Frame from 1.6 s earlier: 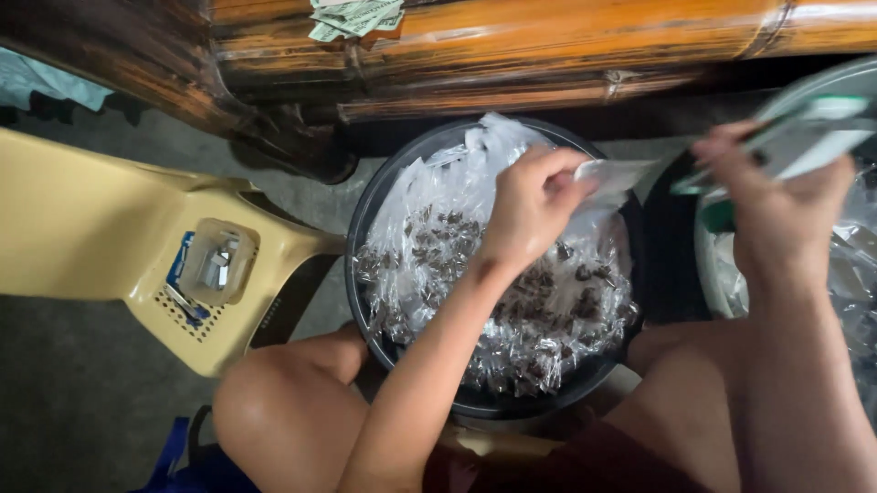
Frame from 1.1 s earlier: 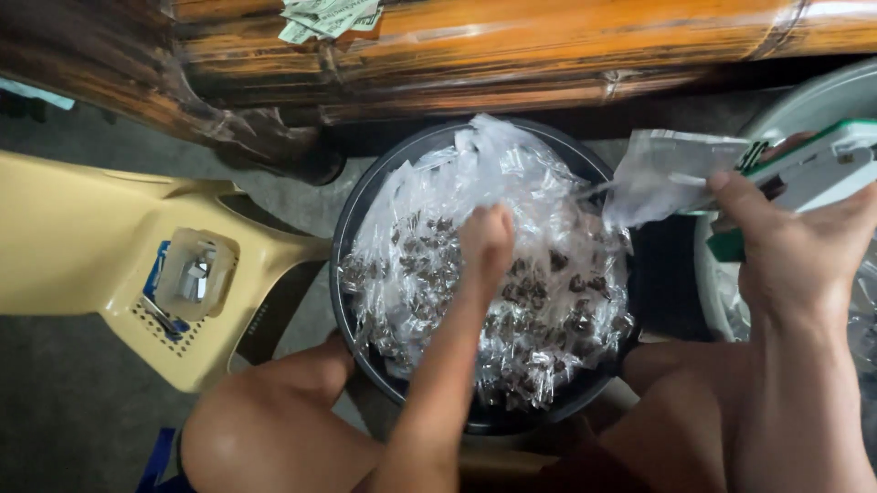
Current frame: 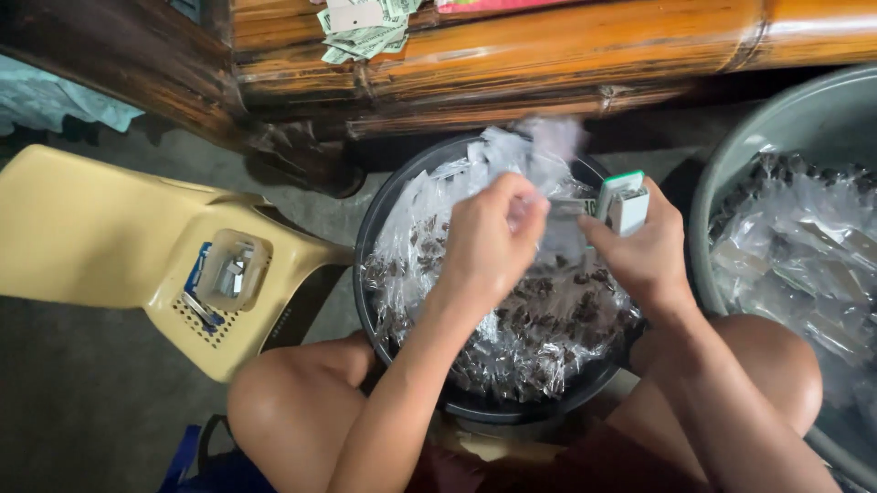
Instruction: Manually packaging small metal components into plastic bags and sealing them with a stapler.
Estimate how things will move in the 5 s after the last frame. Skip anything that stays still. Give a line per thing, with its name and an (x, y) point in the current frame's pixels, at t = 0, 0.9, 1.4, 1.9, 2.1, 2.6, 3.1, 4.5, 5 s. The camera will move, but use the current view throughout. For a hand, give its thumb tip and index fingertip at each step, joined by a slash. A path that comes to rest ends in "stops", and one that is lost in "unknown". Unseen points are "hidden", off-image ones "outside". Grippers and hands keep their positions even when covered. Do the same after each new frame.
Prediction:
green and white stapler: (623, 205) (664, 216) (651, 170) (661, 172) (631, 175) (650, 209) (591, 240) hidden hidden
bunch of clear packets with green label: (562, 226) (580, 257) (581, 253) (568, 251) (584, 261) (557, 239) (554, 247) (803, 191) hidden
left hand: (543, 208)/(538, 207) (576, 238)/(587, 232) (592, 238)/(583, 211) (563, 234)/(560, 232) (586, 242)/(578, 237) (545, 240)/(520, 222) (542, 247)/(537, 211) (500, 227)/(502, 207) (347, 46)/(353, 19)
right hand: (586, 222)/(608, 204) (610, 244)/(627, 213) (622, 134)/(629, 181) (631, 141)/(629, 181) (610, 141)/(612, 184) (616, 226)/(624, 214) (575, 249)/(591, 224) (816, 225)/(847, 199) unknown

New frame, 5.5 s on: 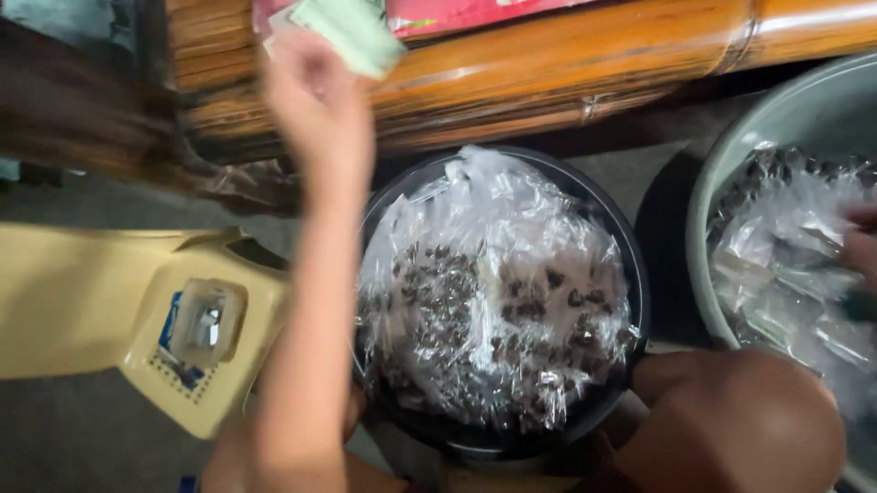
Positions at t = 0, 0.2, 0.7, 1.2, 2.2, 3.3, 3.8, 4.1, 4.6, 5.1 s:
green and white stapler: hidden (660, 219) (645, 224) (626, 250) (671, 267) (668, 216) (690, 209) (680, 223) (613, 276) (704, 267)
bunch of clear packets with green label: (349, 34) (543, 203) (566, 228) (556, 269) (548, 308) (573, 246) (593, 229) (592, 248) (539, 305) (565, 294)
left hand: (334, 60)/(330, 48) (528, 233)/(521, 226) (477, 336)/(471, 332) (472, 264)/(449, 243) (572, 349)/(572, 303) (577, 258)/(575, 224) (482, 294)/(491, 302) (490, 269)/(482, 265) (529, 277)/(502, 253) (587, 332)/(554, 245)
right hand: (833, 244)/(837, 215) (595, 260)/(601, 206) (606, 245)/(621, 222) (600, 274)/(610, 251) (605, 302)/(625, 272) (617, 235)/(636, 207) (641, 226)/(663, 205) (634, 242)/(661, 227) (561, 289)/(593, 272) (628, 289)/(656, 264)

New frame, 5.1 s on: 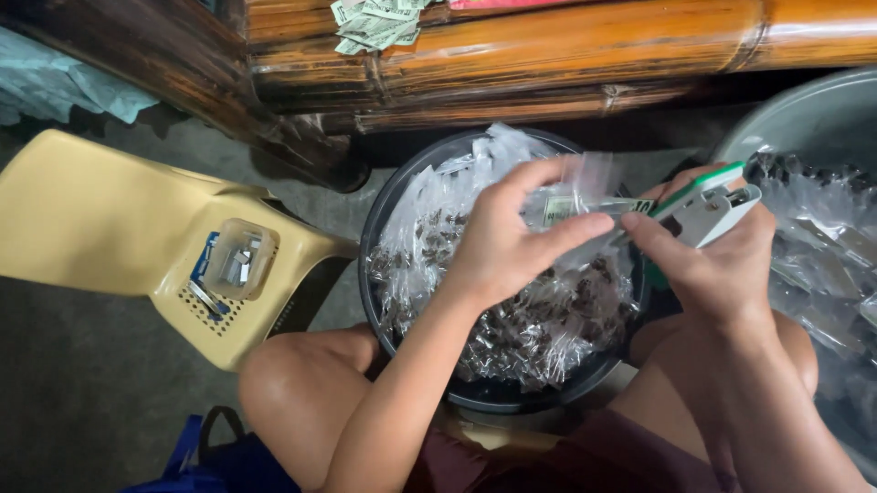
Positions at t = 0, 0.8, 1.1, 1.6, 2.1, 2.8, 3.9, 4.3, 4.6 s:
green and white stapler: (702, 205) (747, 189) (733, 177) (620, 187) (765, 158) (793, 190) (784, 177) (744, 179) (695, 195)
bunch of clear packets with green label: (582, 219) (579, 235) (578, 241) (570, 254) (573, 199) (712, 155) (669, 155) (644, 180) (603, 207)
left hand: (603, 227)/(580, 168) (556, 236)/(555, 221) (573, 237)/(553, 223) (579, 245)/(558, 223) (559, 197)/(558, 174) (521, 197)/(509, 205) (549, 210)/(530, 219) (533, 190)/(526, 183) (528, 166)/(535, 159)
right hand: (635, 227)/(661, 204) (707, 165)/(710, 152) (707, 154)/(698, 142) (602, 166)/(600, 195) (721, 149)/(750, 138) (766, 177)/(801, 144) (721, 183)/(772, 162) (689, 193)/(717, 171) (650, 213)/(670, 196)

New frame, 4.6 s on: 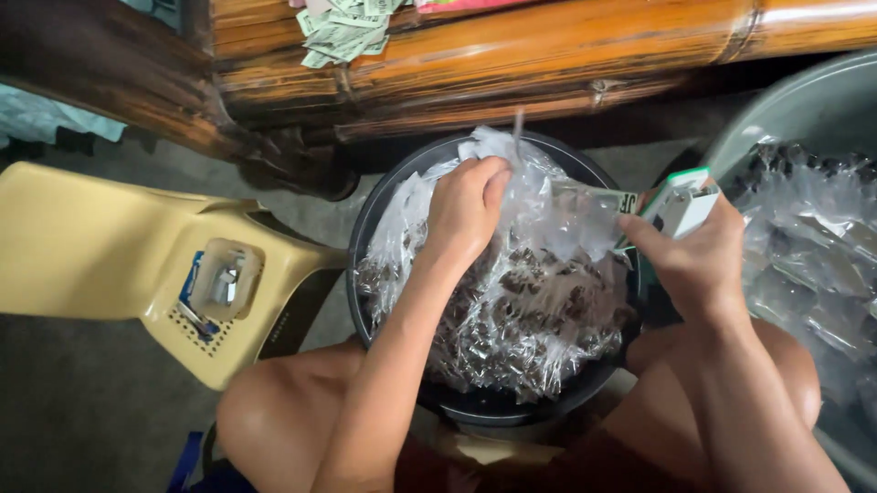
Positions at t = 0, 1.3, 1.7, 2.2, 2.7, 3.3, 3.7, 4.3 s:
green and white stapler: (678, 205) (660, 223) (642, 218) (643, 165) (616, 172) (632, 207) (632, 202) (621, 225)
bunch of clear packets with green label: (582, 219) (573, 263) (561, 250) (572, 262) (562, 260) (565, 262) (574, 270) (539, 242)
left hand: (502, 179)/(509, 172) (582, 250)/(593, 244) (552, 240)/(565, 238) (571, 245)/(577, 228) (562, 239)/(558, 230) (567, 254)/(561, 244) (584, 262)/(572, 250) (527, 234)/(496, 221)
right hand: (632, 225)/(652, 206) (600, 257)/(617, 218) (578, 243)/(606, 213) (614, 129)/(619, 179) (589, 137)/(600, 185) (615, 177)/(613, 220) (617, 170)/(624, 202) (563, 239)/(589, 226)

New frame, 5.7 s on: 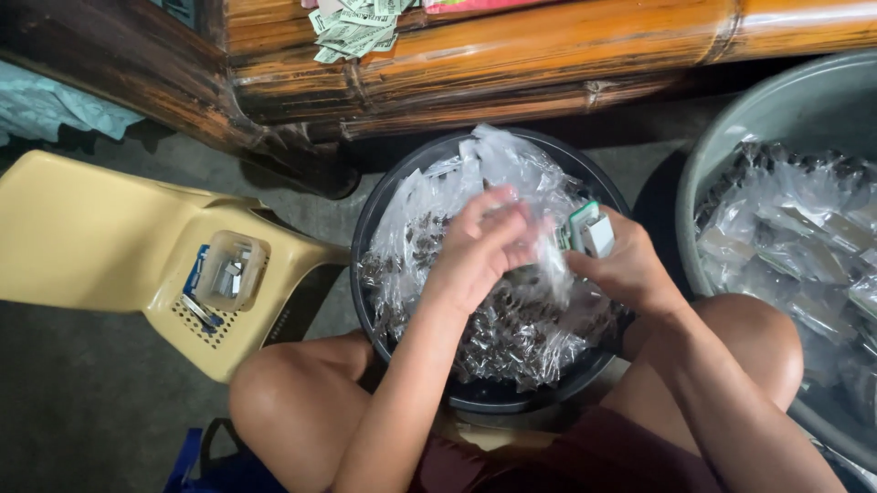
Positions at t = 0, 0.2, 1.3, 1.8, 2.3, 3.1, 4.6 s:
green and white stapler: (589, 233) (597, 244) hidden hidden (853, 203) (687, 149) (660, 154)
bunch of clear packets with green label: (548, 253) (537, 240) hidden outside hidden hidden hidden
left hand: (525, 214)/(517, 187) (558, 249)/(475, 148) (525, 336)/(534, 318) (499, 331)/(506, 310) (449, 206)/(454, 197) outside (515, 183)/(512, 178)

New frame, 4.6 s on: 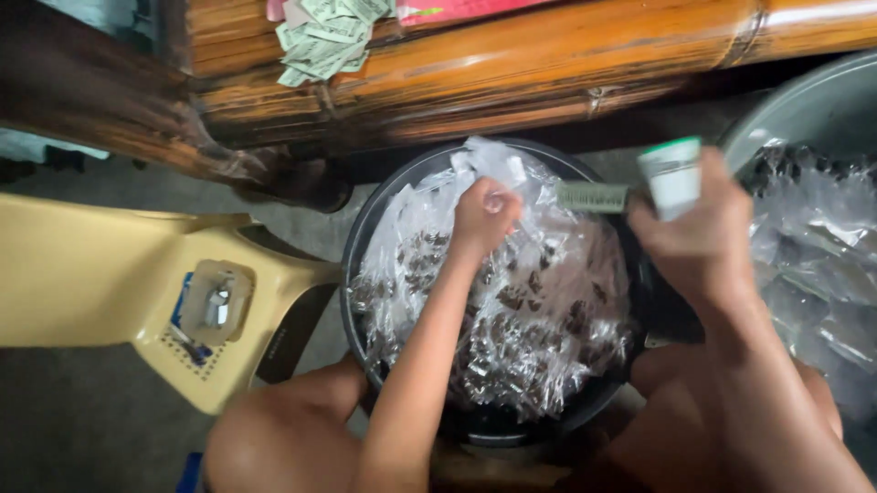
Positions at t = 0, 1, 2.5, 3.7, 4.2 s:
green and white stapler: (671, 178) (707, 251) (802, 166) (661, 209) (665, 239)
bunch of clear packets with green label: (592, 197) (567, 285) (672, 169) (557, 221) (547, 282)
left hand: (515, 205)/(511, 198) (581, 318)/(588, 292) (553, 187)/(552, 183) (558, 293)/(526, 268) (516, 284)/(500, 280)
right hand: (638, 202)/(667, 177) (620, 286)/(641, 269) (732, 169)/(773, 140) (608, 221)/(632, 203) (600, 269)/(612, 249)

